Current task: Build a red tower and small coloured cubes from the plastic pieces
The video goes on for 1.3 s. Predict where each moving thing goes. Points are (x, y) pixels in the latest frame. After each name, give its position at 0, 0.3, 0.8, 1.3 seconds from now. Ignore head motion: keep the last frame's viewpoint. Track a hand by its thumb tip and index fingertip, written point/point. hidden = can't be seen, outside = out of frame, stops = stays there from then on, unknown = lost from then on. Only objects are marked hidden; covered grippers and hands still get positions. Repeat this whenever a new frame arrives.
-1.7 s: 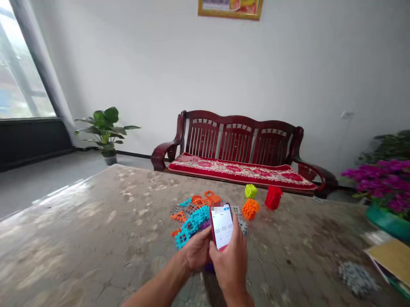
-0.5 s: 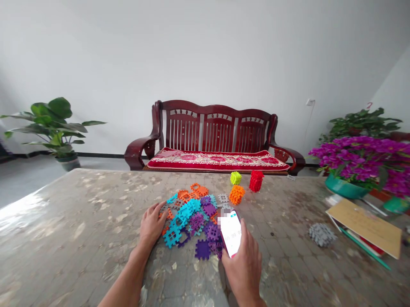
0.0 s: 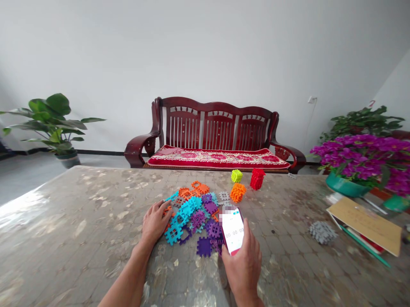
red smartphone: (233, 231) (233, 231) (226, 233) (221, 233)
left hand: (170, 209)/(170, 202) (169, 208)/(170, 201) (207, 214)/(221, 212) (209, 214)/(222, 211)
right hand: (230, 241)/(246, 221) (229, 241)/(246, 222) (225, 245)/(241, 223) (220, 246)/(235, 222)

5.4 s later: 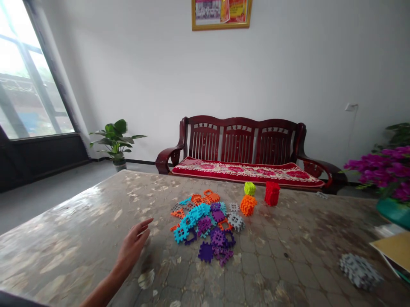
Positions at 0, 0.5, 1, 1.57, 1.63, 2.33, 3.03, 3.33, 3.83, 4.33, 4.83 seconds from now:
orange plastic cube: (248, 206) (248, 206) (248, 206) (248, 206) (248, 206) (248, 206) (249, 206) (248, 206) (241, 205) (205, 198) (217, 206)
grey plastic cube: (235, 222) (235, 222) (235, 222) (230, 214) (226, 211) (202, 201) (213, 212) (213, 212) (213, 212) hidden hidden
pile of coloured plastic pieces: (205, 224) (205, 224) (210, 220) (205, 216) (204, 216) (202, 218) (205, 219) (204, 219) (204, 220) (201, 219) (205, 221)
left hand: (152, 227)/(152, 220) (184, 239)/(190, 228) (203, 232)/(207, 217) (190, 212)/(197, 209) (191, 208)/(197, 206) (197, 203)/(199, 193) (192, 209)/(201, 197) (193, 206)/(201, 200) (191, 198)/(191, 201) (194, 200)/(195, 191) (193, 209)/(199, 207)

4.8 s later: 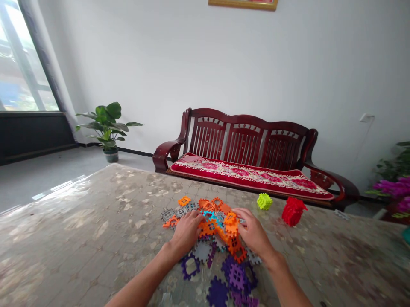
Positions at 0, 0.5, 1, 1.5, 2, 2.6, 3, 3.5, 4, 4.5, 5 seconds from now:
yellow-green plastic cube: (264, 201) (264, 201) (264, 201) (264, 201) (263, 200) (257, 207) (226, 214) (217, 215) (215, 222) hidden hidden
left hand: (199, 226)/(207, 222) (203, 209)/(204, 204) (181, 205)/(180, 199) (185, 209)/(189, 208) (182, 209)/(185, 208) (184, 212)/(187, 210) (182, 209)/(185, 205) (196, 217)/(202, 206) (202, 233)/(212, 222) (188, 217)/(197, 207) (187, 223)/(192, 204)
right hand: (242, 227)/(230, 211) (261, 244)/(249, 225) (263, 250)/(255, 236) (266, 243)/(260, 237) (258, 203)/(267, 190) (256, 209)/(257, 197) (232, 223)/(220, 201) (223, 224)/(212, 203) (228, 222)/(219, 215) (268, 216)/(271, 207) (283, 207)/(303, 196)

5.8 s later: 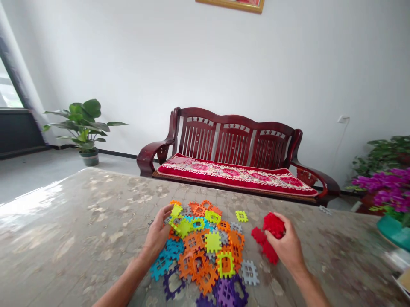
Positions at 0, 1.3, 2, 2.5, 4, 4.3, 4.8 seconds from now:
pile of coloured plastic pieces: (201, 248) (200, 247) (200, 247) (200, 247) (203, 252) (201, 255) (204, 257)
left hand: (170, 227)/(175, 208) (173, 211)/(172, 203) (271, 282)/(258, 242) (253, 253)/(260, 233) (167, 230)/(176, 208) (166, 228)/(180, 214) (201, 264)/(219, 242)
right hand: (269, 228)/(274, 214) (265, 218)/(271, 212) (261, 227)/(263, 224) (263, 227)/(262, 224) (249, 252)/(237, 233) (238, 236)/(234, 222) (268, 267)/(255, 251)

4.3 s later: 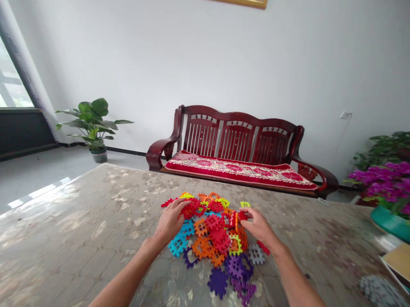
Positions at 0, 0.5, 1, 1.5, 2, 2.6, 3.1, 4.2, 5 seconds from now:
pile of coloured plastic pieces: (212, 236) (214, 237) (212, 236) (213, 236) (216, 235) (221, 233) (209, 227) (207, 230) (216, 237)
left hand: (180, 215)/(191, 203) (212, 244)/(226, 227) (190, 218)/(200, 213) (194, 270)/(200, 230) (211, 253)/(216, 227) (207, 221)/(212, 208) (181, 241)/(179, 207) (184, 225)/(188, 206) (200, 223)/(211, 214)
right hand: (243, 222)/(239, 211) (269, 249)/(258, 236) (255, 235)/(248, 220) (226, 209)/(229, 203) (220, 213)/(220, 204) (236, 208)/(230, 203) (216, 192)/(219, 187) (196, 202)/(196, 200) (224, 201)/(220, 198)

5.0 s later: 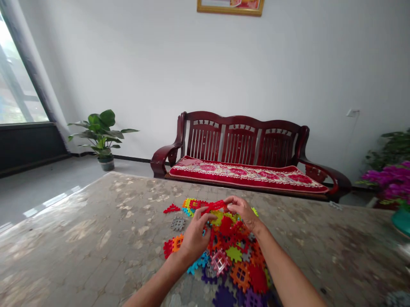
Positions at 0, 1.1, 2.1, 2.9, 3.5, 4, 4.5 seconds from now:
pile of coloured plastic pieces: (221, 246) (223, 248) (227, 247) (222, 240) (222, 237) (225, 242) (219, 239)
left hand: (205, 231)/(216, 221) (221, 291)/(230, 254) (224, 242)/(225, 227) (265, 304)/(266, 262) (249, 246)/(257, 226) (210, 221)/(209, 215) (200, 256)/(206, 221)
right hand: (228, 207)/(224, 204) (241, 226)/(242, 225) (244, 212)/(240, 203) (255, 237)/(253, 243) (260, 221)/(255, 224) (246, 208)/(245, 206) (230, 208)/(234, 213)

